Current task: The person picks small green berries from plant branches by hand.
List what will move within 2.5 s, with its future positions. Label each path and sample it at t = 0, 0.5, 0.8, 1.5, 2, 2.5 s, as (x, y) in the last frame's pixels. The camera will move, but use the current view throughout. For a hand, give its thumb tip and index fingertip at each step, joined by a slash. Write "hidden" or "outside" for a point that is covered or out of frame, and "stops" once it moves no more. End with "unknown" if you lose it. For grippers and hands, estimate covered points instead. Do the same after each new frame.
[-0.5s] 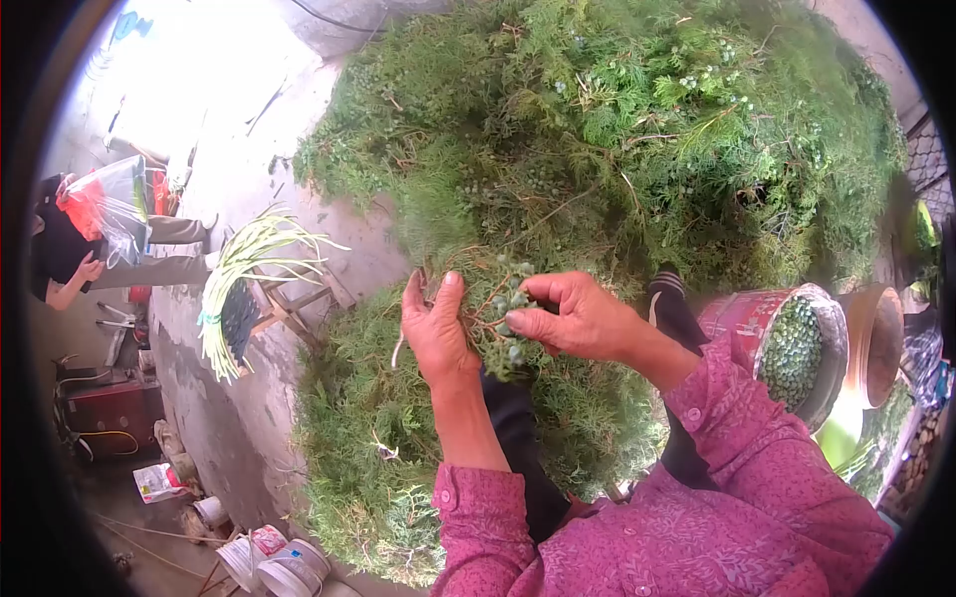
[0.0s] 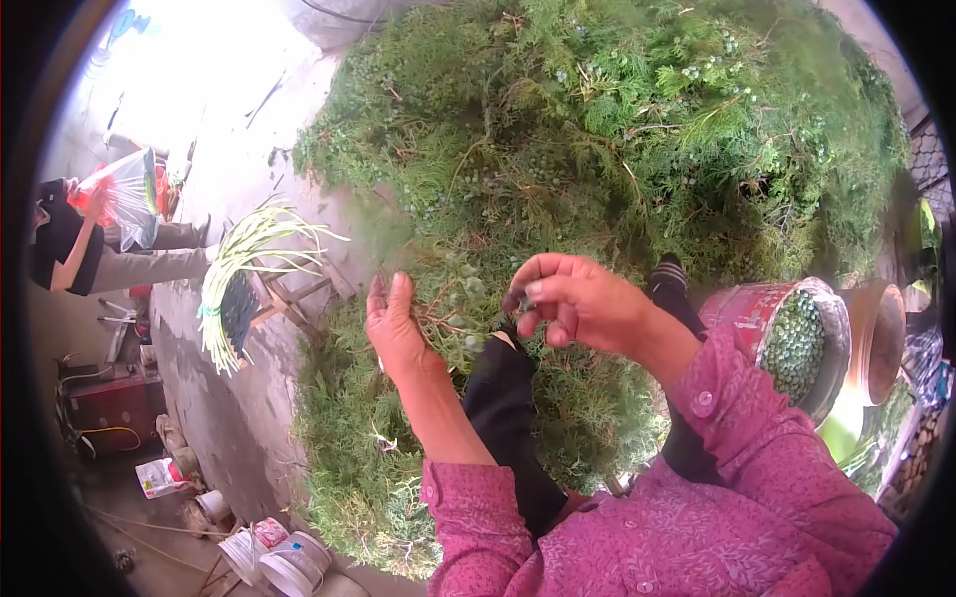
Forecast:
cypress sprig with green berries: (448, 310) (464, 306) (447, 312) (472, 313) (429, 320) (478, 315)
left hand: (404, 276)/(382, 271) (412, 268)/(392, 254) (397, 279)/(380, 269) (429, 271)/(400, 252) (388, 285)/(372, 278) (435, 267)/(420, 251)
right hand: (531, 286)/(515, 288) (494, 317)/(502, 316) (526, 282)/(527, 284) (508, 290)/(512, 288) (543, 302)/(541, 296) (510, 310)/(503, 309)

